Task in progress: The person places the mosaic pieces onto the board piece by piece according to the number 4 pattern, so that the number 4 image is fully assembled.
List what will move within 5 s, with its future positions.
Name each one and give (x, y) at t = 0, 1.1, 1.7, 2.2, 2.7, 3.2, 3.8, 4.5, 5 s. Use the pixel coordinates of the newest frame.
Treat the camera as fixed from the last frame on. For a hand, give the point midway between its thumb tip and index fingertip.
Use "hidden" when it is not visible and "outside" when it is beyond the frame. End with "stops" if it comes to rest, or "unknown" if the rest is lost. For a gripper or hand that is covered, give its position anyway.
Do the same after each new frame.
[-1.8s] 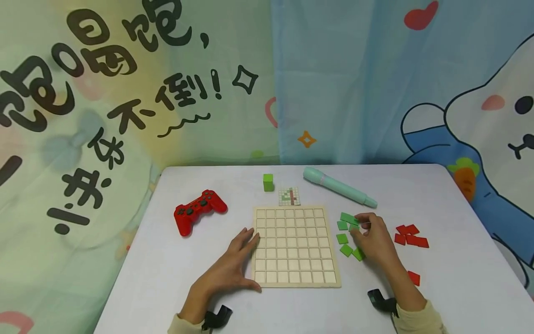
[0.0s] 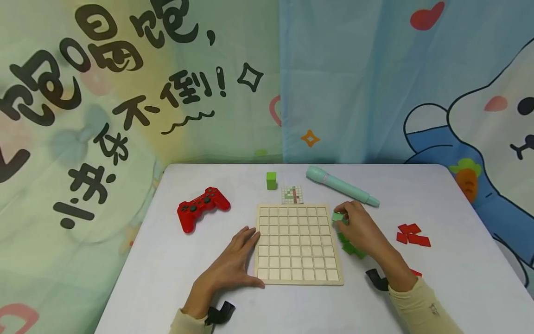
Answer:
teal-green square tile: (338, 217) (302, 212) stops
teal-green square tile: (344, 224) (344, 224) (344, 224) (344, 224) (344, 226) (344, 227) (343, 228) (300, 220) (293, 220)
right hand: (339, 216) (306, 210) (349, 219) (350, 223) (349, 224) (348, 225) (346, 227) (304, 219) (297, 219)

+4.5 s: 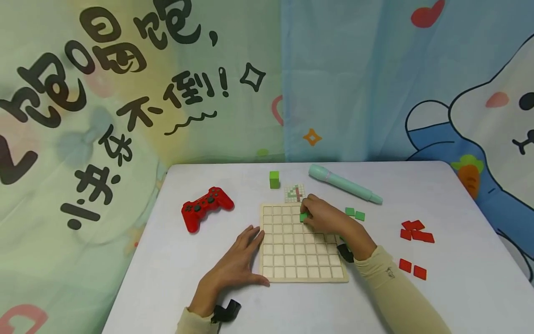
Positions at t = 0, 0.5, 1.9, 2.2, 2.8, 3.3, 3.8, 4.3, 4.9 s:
lime-green square tile: hidden hidden (345, 238) (344, 237) (335, 228) (290, 227) stops
right hand: (308, 217) (301, 217) (347, 237) (347, 237) (337, 226) (294, 226) (289, 227) (302, 222) (371, 247)

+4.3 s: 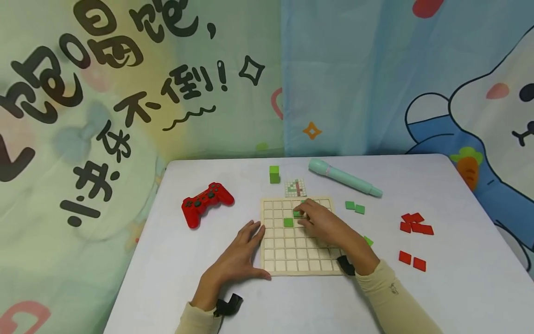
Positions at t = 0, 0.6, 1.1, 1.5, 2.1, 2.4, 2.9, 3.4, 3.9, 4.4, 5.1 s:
lime-green square tile: (369, 241) (369, 241) (367, 244) (366, 241) (305, 233) (284, 232) (279, 231) stops
right hand: (303, 216) (372, 238) (371, 245) (369, 242) (312, 232) (292, 231) (286, 232) (329, 217) (361, 230) (358, 240) (360, 239)

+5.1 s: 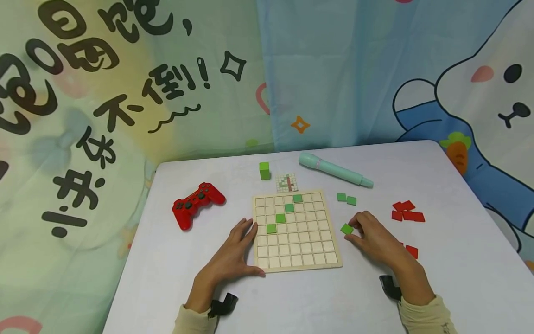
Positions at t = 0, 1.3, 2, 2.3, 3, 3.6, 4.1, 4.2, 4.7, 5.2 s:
teal-green square tile: (351, 200) (351, 200) (350, 201) (352, 201) (299, 220) (271, 238) stops
right hand: (351, 231) (361, 200) (358, 201) (358, 202) (309, 219) (281, 236) (287, 231) (299, 225) (351, 224) (355, 229)

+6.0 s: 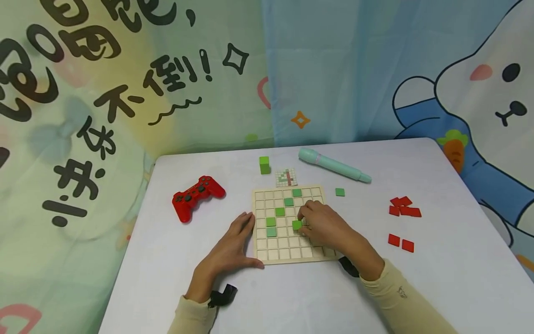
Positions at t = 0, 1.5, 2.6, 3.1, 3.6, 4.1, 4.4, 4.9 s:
lime-green square tile: (297, 225) (282, 232) stops
teal-green square tile: (340, 192) (340, 192) (329, 198) (299, 228) (291, 231) stops
right hand: (306, 224) (346, 188) (336, 199) (306, 227) (299, 231) (334, 214) (404, 198) (423, 208)

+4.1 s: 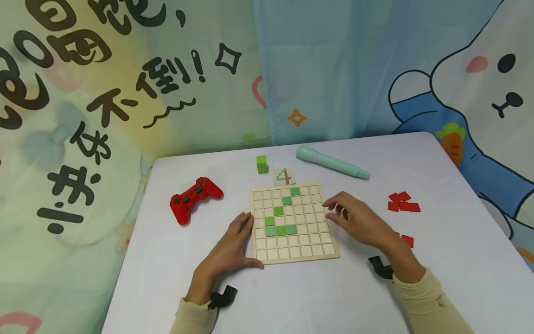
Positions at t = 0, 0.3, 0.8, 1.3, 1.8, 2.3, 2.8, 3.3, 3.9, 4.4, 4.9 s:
red square tile: (415, 208) (415, 208) (415, 208) (415, 208) (416, 207) (385, 189) (309, 200) (296, 200) stops
right hand: (332, 211) (402, 193) (422, 202) (420, 206) (422, 206) (389, 192) (317, 200) (304, 201) (308, 198) (376, 212) (392, 231)

